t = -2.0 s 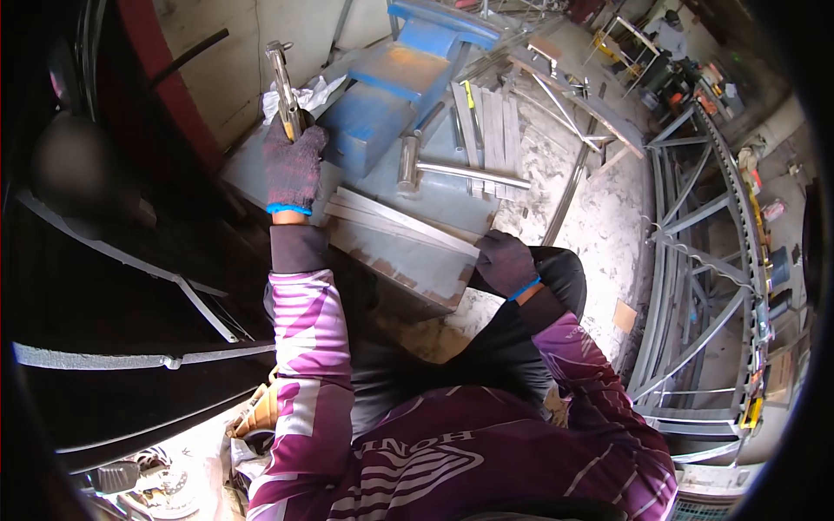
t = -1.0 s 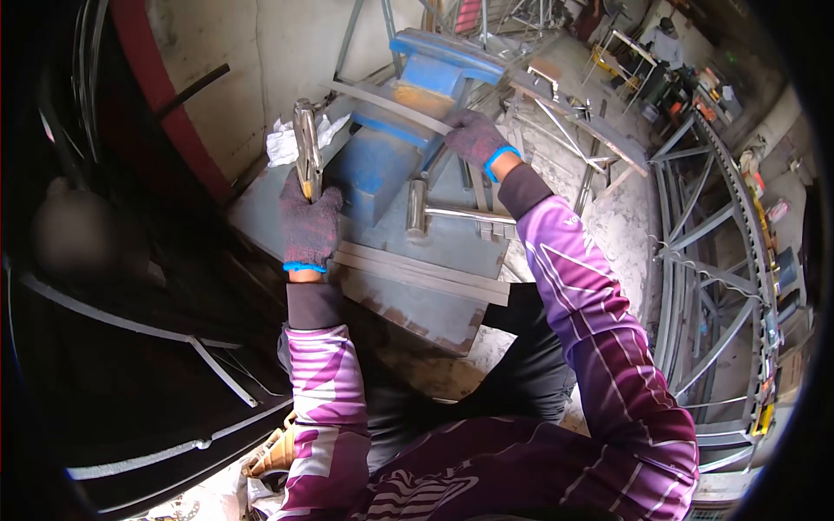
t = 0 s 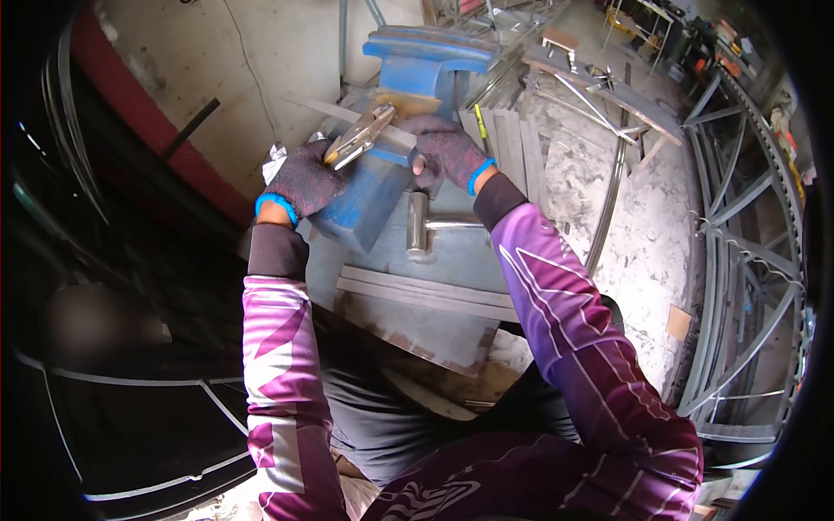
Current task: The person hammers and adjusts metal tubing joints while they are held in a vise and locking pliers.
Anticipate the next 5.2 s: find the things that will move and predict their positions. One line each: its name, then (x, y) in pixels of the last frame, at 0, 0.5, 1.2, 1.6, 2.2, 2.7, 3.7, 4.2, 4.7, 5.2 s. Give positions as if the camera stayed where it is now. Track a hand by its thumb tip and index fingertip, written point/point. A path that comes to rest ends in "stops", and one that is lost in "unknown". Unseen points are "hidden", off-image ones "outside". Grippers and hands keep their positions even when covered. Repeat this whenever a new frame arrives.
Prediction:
locking pliers: (361, 135) (374, 145) stops
steel T-shaped hammer: (443, 224) (443, 224) (443, 224) (443, 224) (443, 224) (454, 224) (439, 65) (447, 112) (439, 129) (475, 149)
flat metal strip: (347, 116) (359, 117) (359, 117) (358, 118) (358, 117) (353, 117) (343, 117) (347, 116) (364, 124) (377, 129)
right hand: (418, 143)/(403, 129) (414, 140)/(406, 133) (415, 141)/(405, 128) (412, 143)/(403, 129) (414, 141)/(403, 129) (468, 238)/(469, 216) (463, 73)/(458, 59) (424, 148)/(437, 132) (408, 152)/(423, 146) (450, 165)/(459, 169)

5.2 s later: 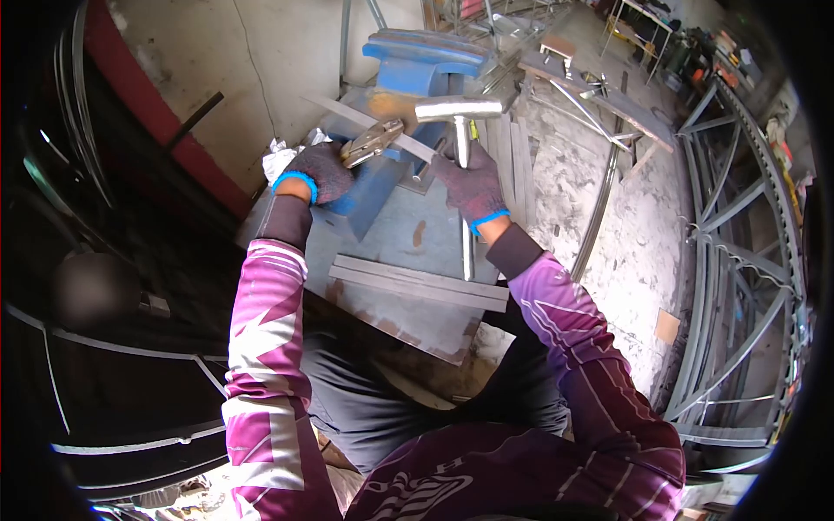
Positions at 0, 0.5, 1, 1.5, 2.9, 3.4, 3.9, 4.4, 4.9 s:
locking pliers: (373, 141) (367, 141) (364, 142) (363, 141) (373, 137) (371, 142) (368, 141) (367, 141) (350, 137)
steel T-shaped hammer: (463, 146) (548, 192) (569, 190) (567, 190) (450, 24) (452, 120) (462, 149) (471, 159) (553, 178)
flat metal strip: (373, 125) (381, 130) (376, 128) (375, 127) (376, 127) (377, 127) (378, 128) (390, 136) (398, 148)
left hand: (347, 169)/(341, 159) (345, 171)/(339, 158) (340, 171)/(332, 160) (340, 172)/(332, 160) (333, 163)/(330, 150) (344, 174)/(338, 164) (346, 170)/(332, 164) (346, 171)/(329, 163) (329, 179)/(322, 160)
right hand: (438, 160)/(447, 164) (530, 195)/(524, 201) (554, 191)/(546, 200) (551, 190)/(546, 203) (430, 40)/(431, 9) (430, 143)/(449, 136) (433, 168)/(447, 161) (441, 176)/(456, 169) (528, 183)/(524, 184)

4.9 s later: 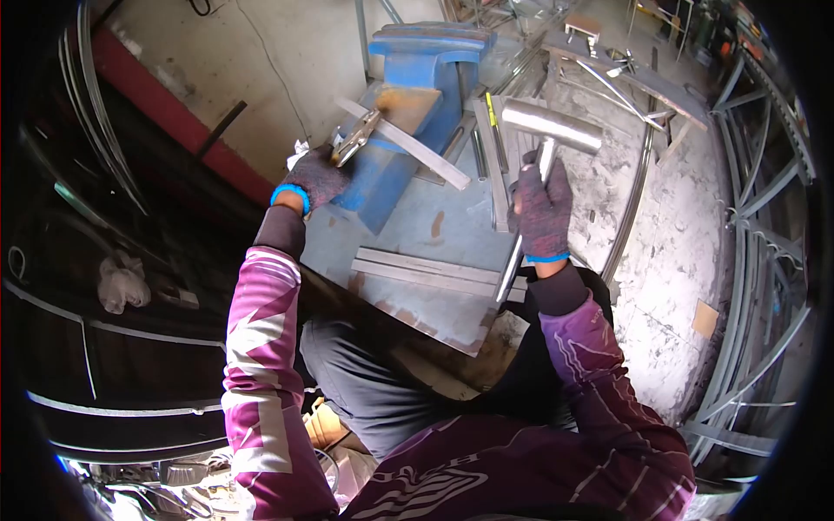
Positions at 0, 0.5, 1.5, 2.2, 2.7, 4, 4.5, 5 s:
steel T-shaped hammer: (546, 162) (566, 163) (445, 105) (431, 100) (462, 150) (492, 188) (493, 188) (511, 133)
flat metal strip: (405, 142) (404, 144) (405, 142) (399, 139) (401, 142) (424, 171) stops
left hand: (339, 177)/(333, 160) (342, 172)/(335, 161) (332, 160)/(334, 147) (327, 168)/(333, 144) (342, 170)/(337, 160) (338, 169)/(329, 161) (338, 170)/(328, 160) (335, 164)/(332, 152)
right hand: (527, 169)/(525, 169) (546, 166)/(546, 167) (444, 121)/(456, 108) (428, 124)/(442, 105) (439, 172)/(450, 162) (469, 214)/(476, 188) (469, 215)/(477, 191) (493, 146)/(503, 150)

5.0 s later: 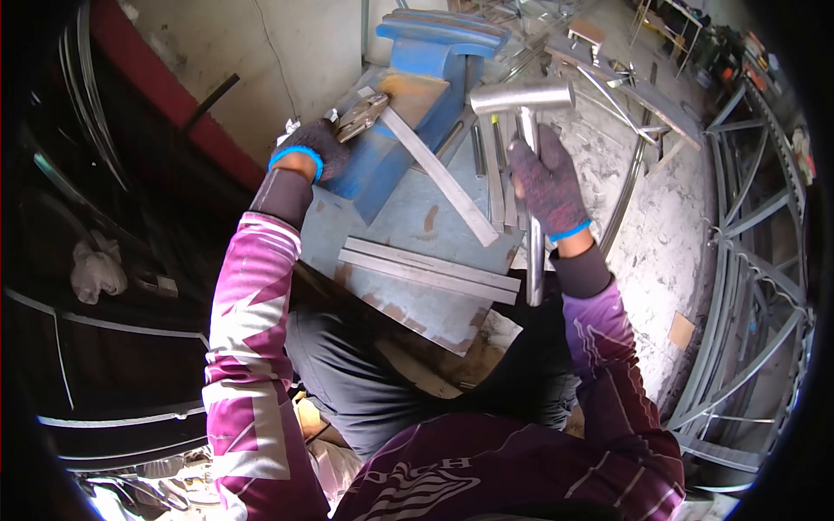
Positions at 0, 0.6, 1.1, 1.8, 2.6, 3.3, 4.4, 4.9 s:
steel T-shaped hammer: (529, 135) (381, 9) (471, 159) (484, 202) stops
flat metal strip: (431, 164) (429, 161) (427, 160) (440, 193) stops
right hand: (510, 147)/(517, 152) (372, 27)/(371, 15) (444, 179)/(454, 154) (464, 225)/(468, 199) stops

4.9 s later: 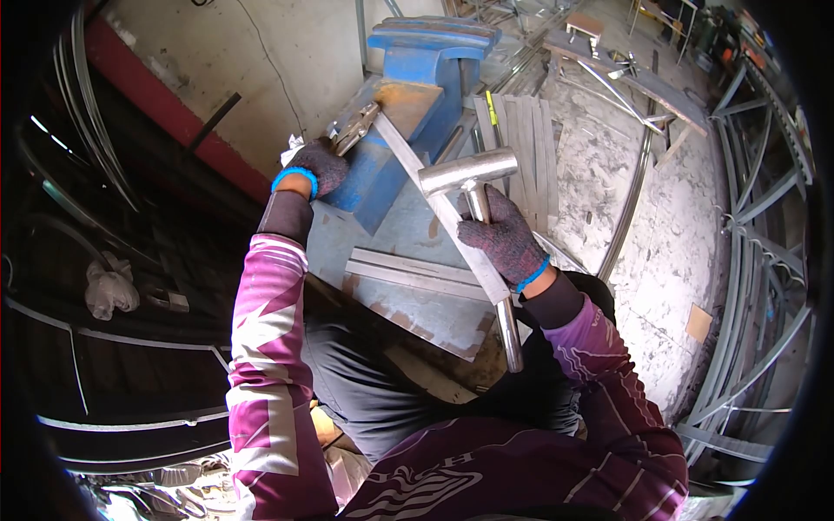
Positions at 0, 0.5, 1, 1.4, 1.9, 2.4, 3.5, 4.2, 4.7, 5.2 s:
locking pliers: (356, 128) (357, 123) (356, 121) (357, 126) (347, 124) (357, 129) (352, 141) (294, 163) (287, 173) (278, 168)
steel T-shaped hammer: (478, 207) (498, 163) (389, 11) (459, 142) (470, 187) (538, 138) (452, 208) stops
flat metal strip: (439, 202) (444, 203) (446, 198) (451, 200) (444, 207) (530, 177) hidden hidden hidden hidden
flat metal strip: (429, 267) (429, 267) (429, 267) (429, 267) (429, 267) (429, 267) (429, 267) (433, 271) (440, 264) (497, 241)
left hand: (338, 162)/(330, 151) (332, 152)/(328, 143) (326, 156)/(327, 138) (333, 161)/(329, 145) (328, 164)/(322, 155) (334, 161)/(326, 149) (344, 156)/(329, 150) (320, 191)/(310, 184) (314, 195)/(303, 186) (309, 198)/(296, 182)
right hand: (460, 229)/(458, 204) (476, 168)/(484, 139) (339, 23)/outside (432, 157)/(445, 135) (446, 202)/(453, 174) (521, 146)/(531, 139) (453, 213)/(445, 196) (511, 296)/(512, 276) (529, 294)/(529, 292) (615, 294)/(617, 293)

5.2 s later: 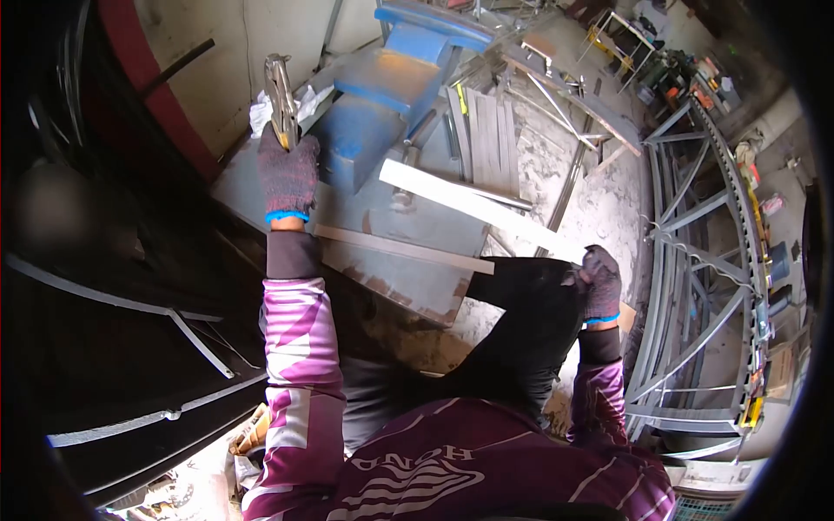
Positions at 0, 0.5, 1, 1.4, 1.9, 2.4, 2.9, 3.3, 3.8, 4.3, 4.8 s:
locking pliers: (281, 102) (288, 105) (320, 106) (226, 146) (265, 113) (380, 83) (381, 91) stops
flat metal strip: (482, 208) (386, 64) (374, 58) (378, 57) (383, 59) (386, 60) (386, 66) (385, 63) (383, 63) (381, 61) (373, 60)
left hand: (311, 139)/(293, 122) (313, 143)/(295, 121) (325, 136)/(305, 113) (298, 132)/(275, 126) (305, 128)/(277, 107) (353, 107)/(352, 90) (359, 109)/(360, 93) (366, 109)/(362, 98) (365, 109)/(358, 96) (362, 111)/(354, 97) (357, 110)/(352, 98)
right hand: (584, 258)/(586, 257) (437, 91)/(434, 93) (416, 99)/(418, 87) (407, 98)/(411, 85) (411, 96)/(415, 84) (412, 95)/(413, 84) (422, 94)/(414, 88) (427, 89)/(417, 89) (428, 89)/(416, 87) (425, 91)/(415, 86) (448, 190)/(447, 175)

